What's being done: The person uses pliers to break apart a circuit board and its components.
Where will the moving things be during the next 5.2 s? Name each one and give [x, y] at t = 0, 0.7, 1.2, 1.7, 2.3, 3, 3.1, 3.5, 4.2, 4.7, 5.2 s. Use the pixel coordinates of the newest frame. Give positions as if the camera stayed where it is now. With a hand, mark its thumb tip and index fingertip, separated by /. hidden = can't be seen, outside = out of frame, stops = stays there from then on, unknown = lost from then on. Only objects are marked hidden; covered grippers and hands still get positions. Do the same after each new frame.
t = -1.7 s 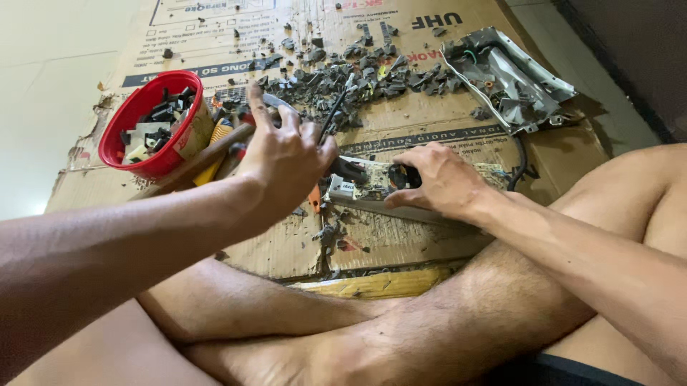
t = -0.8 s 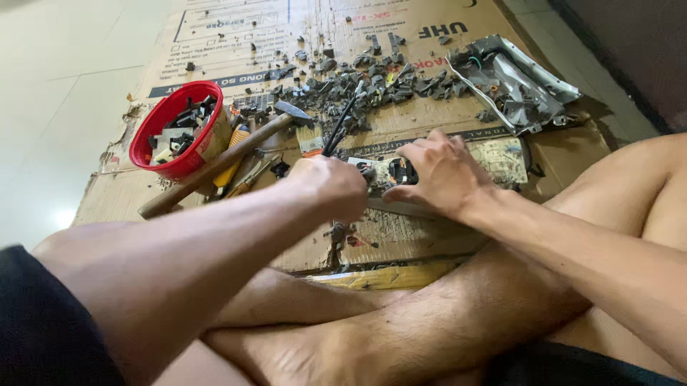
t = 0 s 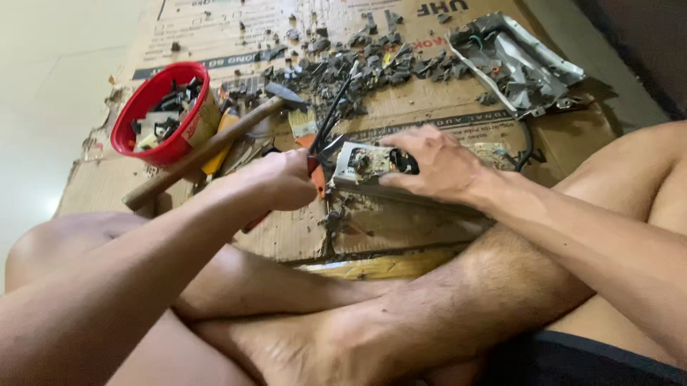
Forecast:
red and black pliers: [311, 166] [307, 192] [321, 159] [304, 149] [318, 203] [319, 159] [315, 149] [307, 184] [292, 179] [285, 168] [285, 169]
beige circuit board: [432, 163] [426, 161] [431, 164] [430, 163] [436, 153] [435, 152] [435, 152] [429, 163] [425, 169] [416, 171] [419, 175]
left hand: [306, 187]/[304, 184] [306, 216]/[299, 203] [293, 171]/[308, 159] [321, 182]/[335, 139] [335, 194]/[338, 199] [308, 183]/[300, 190] [308, 179]/[297, 188] [296, 208]/[284, 213] [283, 210]/[269, 190] [268, 197]/[265, 178] [266, 204]/[264, 176]
right hand: [378, 175]/[380, 144] [360, 180]/[370, 150] [385, 186]/[405, 148] [384, 196]/[407, 152] [382, 181]/[408, 138] [375, 175]/[402, 132] [378, 176]/[403, 130] [379, 179]/[410, 147] [377, 173]/[411, 127] [360, 155]/[376, 152] [393, 126]/[365, 160]

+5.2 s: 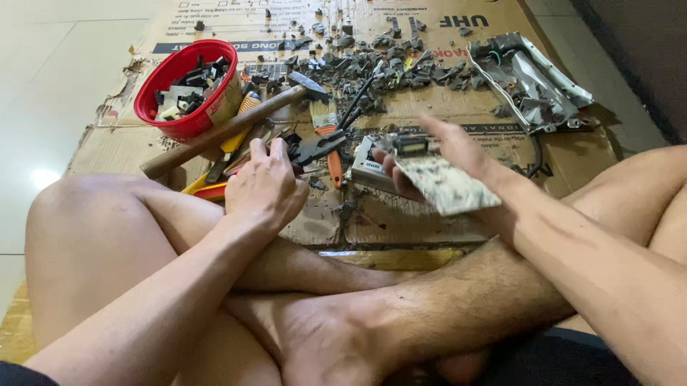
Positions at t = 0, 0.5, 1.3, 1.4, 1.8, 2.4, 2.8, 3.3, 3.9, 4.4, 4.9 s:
red and black pliers: [305, 153] [309, 170] [328, 146] [327, 146] [342, 142] [304, 186] [318, 194] [314, 125] [305, 133] [297, 133] [303, 151]
beige circuit board: [435, 172] [429, 208] [421, 206] [418, 204] [417, 202] [412, 196] [407, 190] [422, 179] [450, 180] [444, 185] [444, 204]
left hand: [284, 186]/[283, 159] [296, 191]/[293, 177] [303, 142]/[298, 134] [295, 144]/[289, 139] [320, 147]/[309, 155] [336, 179]/[327, 186] [346, 178]/[344, 184] [279, 134]/[277, 136] [291, 110]/[296, 98] [274, 131]/[273, 130] [280, 155]/[286, 144]
right hand: [415, 122]/[383, 153] [397, 142]/[371, 185] [386, 144]/[361, 186] [386, 149]/[363, 190] [379, 145]/[374, 170] [377, 143]/[370, 148] [367, 135]/[375, 144] [376, 130]/[356, 156] [383, 138]/[369, 169] [383, 146]/[363, 175] [367, 171]/[358, 191]

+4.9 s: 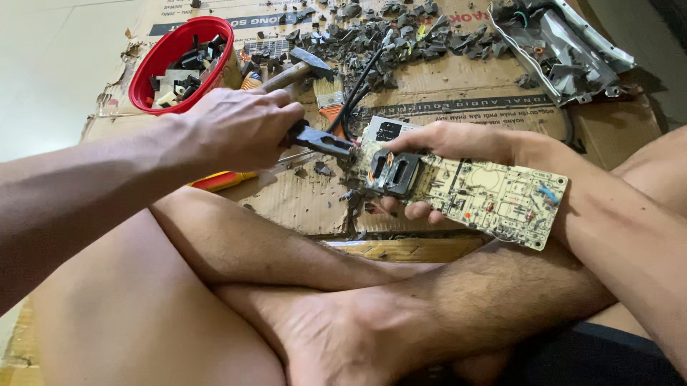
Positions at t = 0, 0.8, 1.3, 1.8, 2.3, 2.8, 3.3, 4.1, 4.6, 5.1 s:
red and black pliers: [305, 135] [314, 142] [313, 152] [310, 143] [310, 139] [307, 177] [352, 106] [324, 114] [326, 171] [332, 106]
beige circuit board: [459, 191] [445, 198] [441, 199] [439, 194] [433, 189] [419, 161] [411, 106] [432, 176] [423, 180] [427, 168]
left hand: [281, 140]/[287, 128] [287, 138]/[287, 117] [288, 151]/[287, 141] [282, 140]/[289, 128] [283, 152]/[282, 133] [348, 140]/[345, 157] [377, 65]/[404, 78] [298, 127]/[298, 104] [361, 152]/[346, 164] [326, 127]/[313, 128]
right hand: [372, 156]/[364, 177] [376, 154]/[373, 171] [371, 166]/[373, 187] [377, 154]/[379, 182] [375, 151]/[375, 169] [387, 109]/[403, 96] [391, 89]/[387, 89] [386, 111]/[369, 155] [382, 132]/[393, 135] [397, 104]/[393, 144]

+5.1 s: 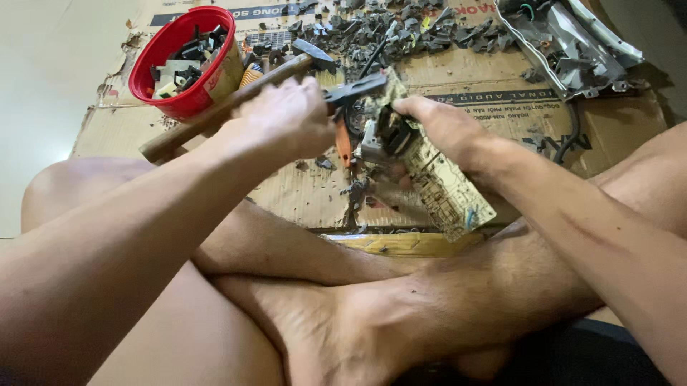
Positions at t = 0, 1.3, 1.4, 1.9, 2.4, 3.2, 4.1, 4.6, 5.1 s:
red and black pliers: [333, 99] [275, 139] [310, 122] [316, 155] [311, 161] [316, 100] [323, 143] [314, 158] [303, 166]
beige circuit board: [429, 163] [427, 140] [442, 141] [427, 157] [432, 160] [435, 157] [433, 170] [441, 167] [444, 165]
left hand: [327, 120]/[314, 121] [307, 152]/[281, 161] [292, 138]/[271, 156] [351, 145]/[341, 182] [340, 157]/[321, 169] [294, 110]/[279, 133] [340, 157]/[331, 168] [342, 152]/[335, 170] [334, 158]/[329, 177]
right hand: [399, 96]/[395, 137] [391, 119]/[387, 109] [406, 94]/[403, 117] [393, 112]/[376, 147] [388, 127]/[395, 145] [408, 94]/[394, 139] [393, 109]/[400, 118] [384, 105]/[369, 145] [386, 105]/[365, 151]

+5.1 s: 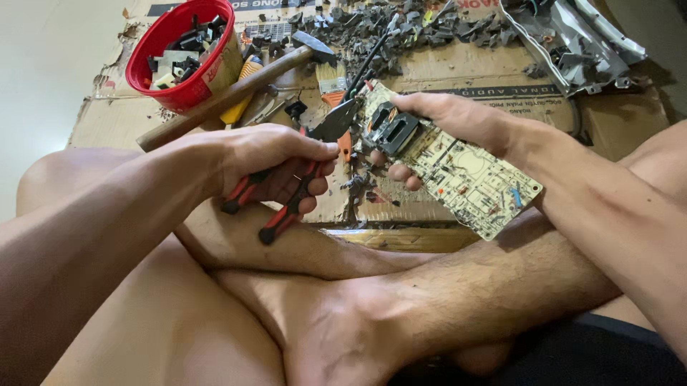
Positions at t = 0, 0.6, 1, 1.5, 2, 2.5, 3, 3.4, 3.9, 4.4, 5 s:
red and black pliers: [306, 159] [352, 100] [337, 121] [305, 116] [265, 73] [289, 146] [255, 137] [255, 137] [255, 137] [255, 137] [277, 134]
beige circuit board: [447, 161] [431, 165] [446, 151] [432, 150] [438, 161] [452, 162] [426, 187] [424, 187] [424, 184] [428, 186] [438, 167]
left hand: [336, 152]/[330, 172] [334, 141]/[327, 155] [393, 121]/[366, 137] [318, 134]/[302, 160] [271, 100]/[265, 111] [292, 151]/[278, 148] [297, 178]/[257, 172] [294, 200]/[287, 188] [292, 165]/[292, 164] [302, 170]/[301, 171] [285, 154]/[271, 136]
right hand: [389, 98]/[367, 145] [398, 100]/[416, 86] [417, 59]/[375, 87] [411, 73]/[397, 89] [410, 101]/[415, 99] [414, 116]/[426, 109] [367, 160]/[365, 155] [362, 169]/[356, 151] [367, 161]/[360, 143] [372, 167]/[365, 148] [401, 180]/[422, 131]

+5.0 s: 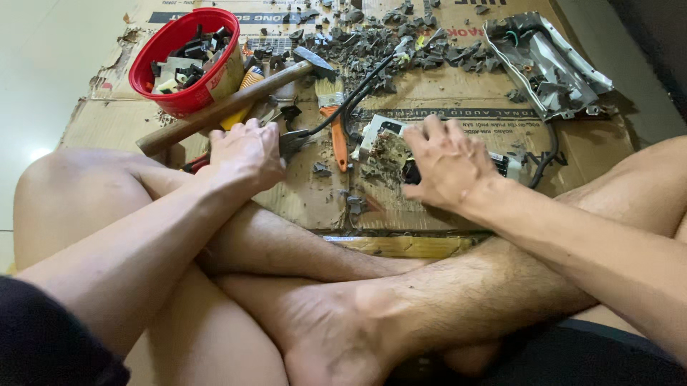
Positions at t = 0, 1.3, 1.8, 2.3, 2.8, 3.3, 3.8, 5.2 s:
red and black pliers: [279, 143] hidden [259, 143] [259, 143] [259, 143] [259, 143] [259, 143] [295, 102]
beige circuit board: [429, 180] [478, 158] [478, 159] [469, 159] [485, 119] [462, 159] [457, 162] [454, 160]
silver power supply unit: [445, 153] [508, 126] [511, 127] [511, 127] [513, 122] [457, 173] [453, 175] [448, 177]
orange-handled paintbrush: [333, 118] [359, 155] [324, 88] [333, 101] [255, 87] [259, 99] [263, 99] [302, 145]
left hand: [284, 162]/[269, 145] [362, 137]/[365, 129] [317, 91]/[325, 84] [322, 92]/[331, 87] [275, 114]/[276, 112] [294, 152]/[284, 149] [295, 152]/[288, 149] [292, 144]/[282, 132]
right hand: [395, 191]/[415, 146] [441, 172]/[464, 137] [430, 168]/[464, 131] [428, 172]/[454, 129] [439, 138]/[465, 86] [435, 189]/[439, 136] [387, 155]/[386, 139] [386, 171]/[394, 129]

